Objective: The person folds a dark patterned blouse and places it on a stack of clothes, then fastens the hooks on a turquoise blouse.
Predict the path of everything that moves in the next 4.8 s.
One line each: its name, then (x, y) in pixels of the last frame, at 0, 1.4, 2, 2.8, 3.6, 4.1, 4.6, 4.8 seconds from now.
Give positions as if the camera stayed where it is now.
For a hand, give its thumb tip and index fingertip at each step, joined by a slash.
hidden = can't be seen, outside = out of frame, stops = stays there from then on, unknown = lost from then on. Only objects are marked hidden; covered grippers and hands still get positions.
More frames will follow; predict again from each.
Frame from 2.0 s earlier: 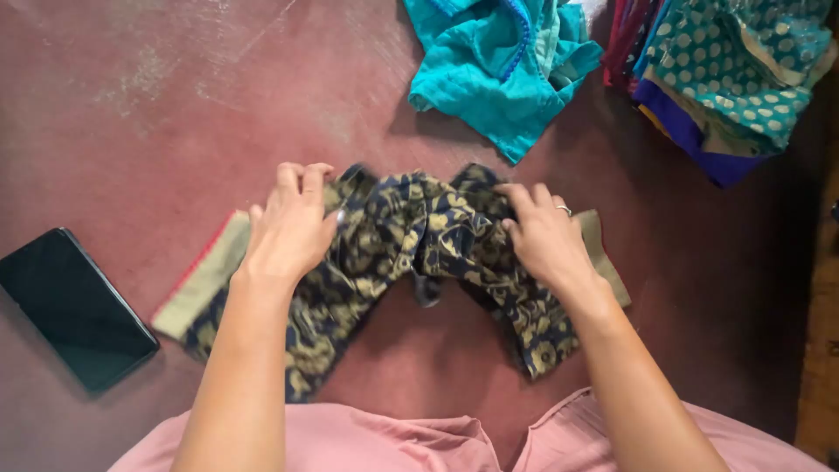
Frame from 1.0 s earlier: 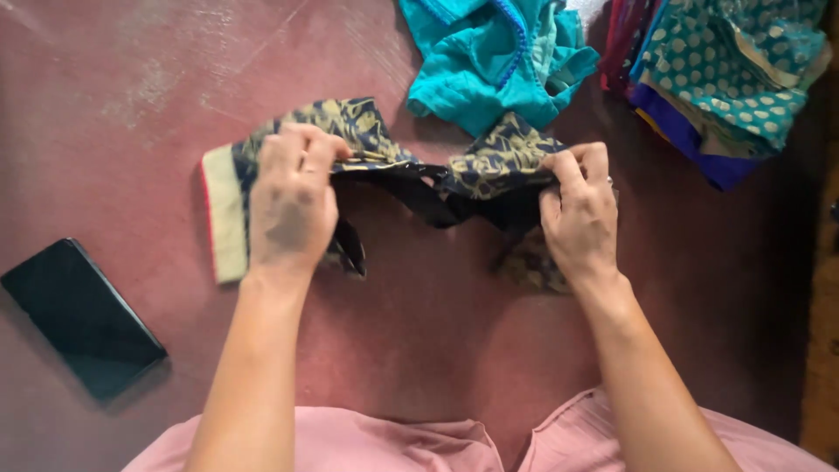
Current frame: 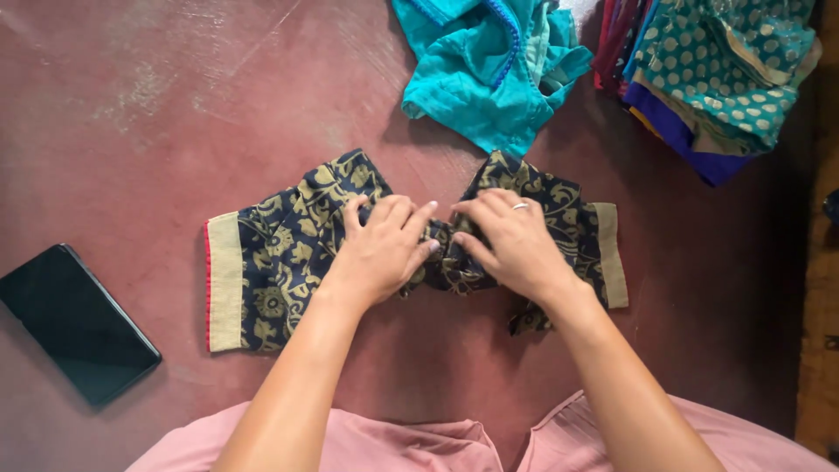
dark blouse with gold floral pattern: (437, 256) (424, 258) (427, 260) (425, 260) (424, 260) (422, 257) (414, 236) (408, 228)
left hand: (432, 246)/(434, 204) (418, 232)/(410, 220) (425, 241)/(417, 217) (423, 232)/(414, 215) (427, 238)/(406, 215) (425, 233)/(405, 209) (387, 207)/(359, 156) (369, 199)/(335, 172)
right hand: (457, 237)/(455, 208) (453, 235)/(455, 216) (449, 232)/(448, 228) (451, 226)/(445, 222) (448, 222)/(451, 221) (447, 223)/(443, 222) (493, 205)/(501, 181) (487, 239)/(474, 192)

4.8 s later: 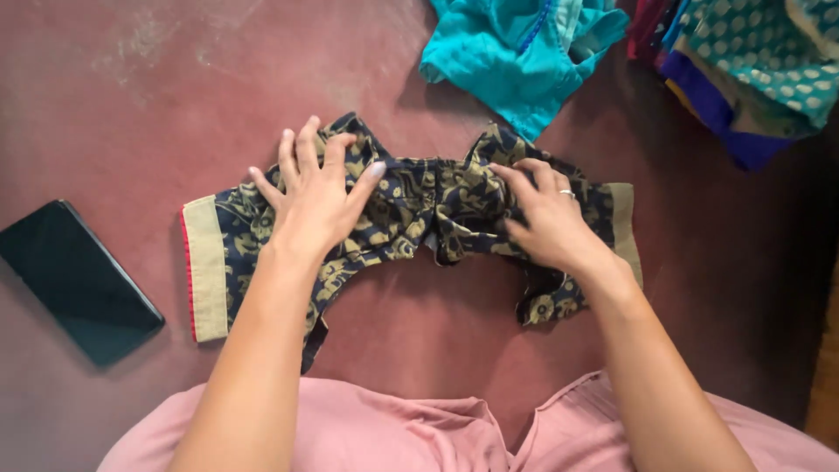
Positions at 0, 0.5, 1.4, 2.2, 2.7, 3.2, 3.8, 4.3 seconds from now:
dark blouse with gold floral pattern: (419, 207) (430, 186) (445, 176) (443, 173) (443, 170) (441, 169) (430, 176) (432, 179)
left hand: (380, 175)/(346, 143) (409, 181)/(392, 129) (415, 201)/(400, 193) (425, 197)/(423, 185) (424, 182)/(419, 188) (424, 187)/(421, 181) (413, 223)/(430, 208) (414, 222)/(417, 218)
right hand: (501, 222)/(492, 172) (499, 190)/(529, 135) (487, 202)/(495, 195) (453, 242)/(453, 211) (448, 253)/(428, 206) (448, 232)/(446, 217) (450, 233)/(445, 195) (451, 233)/(443, 196)

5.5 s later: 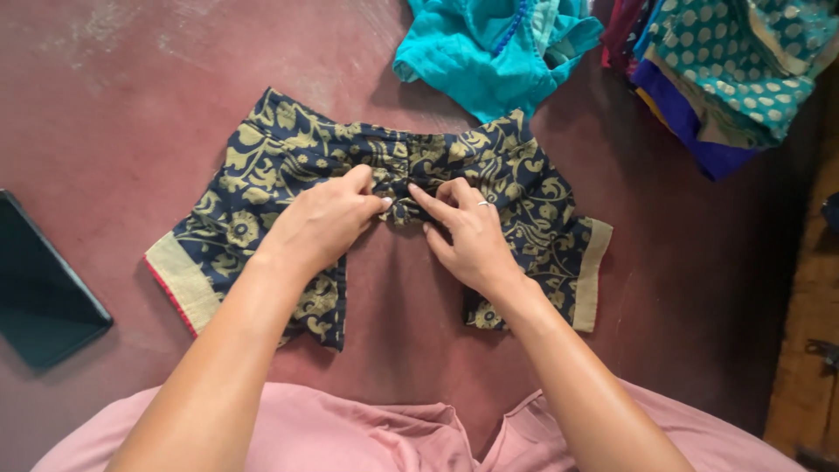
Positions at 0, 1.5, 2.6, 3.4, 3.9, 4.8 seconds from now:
dark blouse with gold floral pattern: (397, 173) (402, 172) (402, 169) (403, 170) (403, 171) (405, 192)
left hand: (379, 213)/(375, 212) (401, 210)/(398, 198) (399, 207)/(396, 196) (400, 217)/(404, 204) (395, 221)/(403, 209) (350, 171)/(354, 155)
right hand: (429, 229)/(411, 187) (421, 212)/(428, 205) (425, 208)/(431, 204) (427, 208)/(434, 207) (431, 208)/(436, 212) (452, 219)/(455, 190)

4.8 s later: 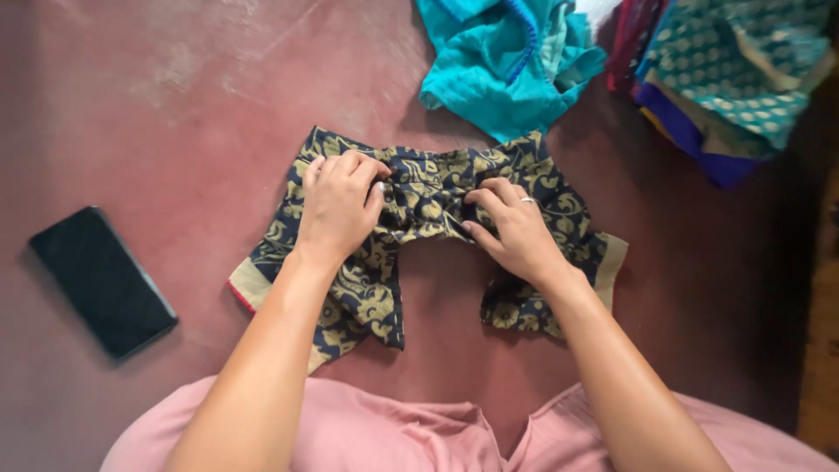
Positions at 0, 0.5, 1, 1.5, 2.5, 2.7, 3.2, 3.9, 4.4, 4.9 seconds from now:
dark blouse with gold floral pattern: (427, 203) (452, 192) (460, 165) (482, 187) hidden outside outside outside (603, 428) (510, 332)
left hand: (380, 185)/(384, 172) (316, 252)/(315, 231) (340, 300)/(342, 262) (335, 65)/(325, 74) unknown
right hand: (469, 226)/(471, 201) (549, 300)/(556, 286) (527, 287)/(531, 269) (663, 143)/(644, 137) unknown

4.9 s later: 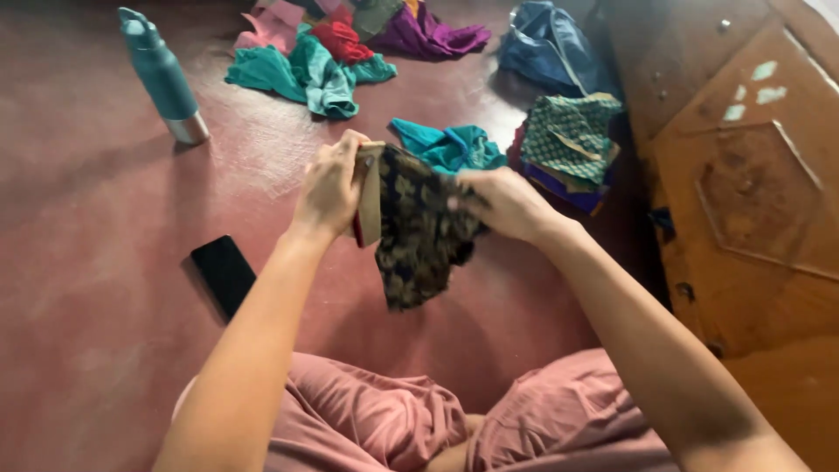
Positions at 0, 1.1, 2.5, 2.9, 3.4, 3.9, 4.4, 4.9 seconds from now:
dark blouse with gold floral pattern: (419, 223) (436, 300) (458, 310) (453, 310) (446, 309) (444, 316) (443, 309) (438, 312)
left hand: (364, 160)/(370, 151) (368, 311)/(356, 299) (385, 333)/(376, 288) (385, 344)/(377, 286) (358, 322)/(366, 285) (429, 341)/(412, 288) stops
right hand: (453, 194)/(462, 179) (499, 314)/(515, 297) (397, 289)/(407, 288) (395, 300)/(404, 286) (393, 303)/(394, 297) (472, 276)/(476, 253) (477, 259)/(477, 245) (449, 321)/(434, 291)

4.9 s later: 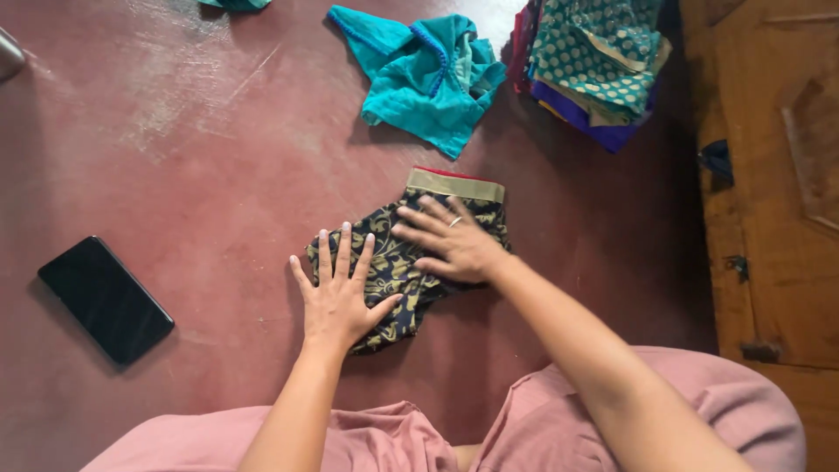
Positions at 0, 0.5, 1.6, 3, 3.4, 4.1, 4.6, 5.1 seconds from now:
dark blouse with gold floral pattern: (406, 260) (414, 254) (414, 266) (416, 271) (385, 286) (380, 267) (397, 231) (400, 235)
left hand: (400, 299)/(371, 234) (397, 299)/(368, 236) (340, 253)/(330, 230) (343, 263)/(332, 254) (332, 254)/(321, 252) (341, 242)/(332, 223) (392, 329)/(398, 303) (352, 247)/(310, 209)
right hand: (421, 267)/(400, 231) (467, 220)/(457, 183) (490, 192)/(486, 182) (456, 205)/(450, 175) (437, 265)/(433, 249) (459, 238)/(443, 217) (495, 207)/(482, 187) (457, 184)/(471, 164)

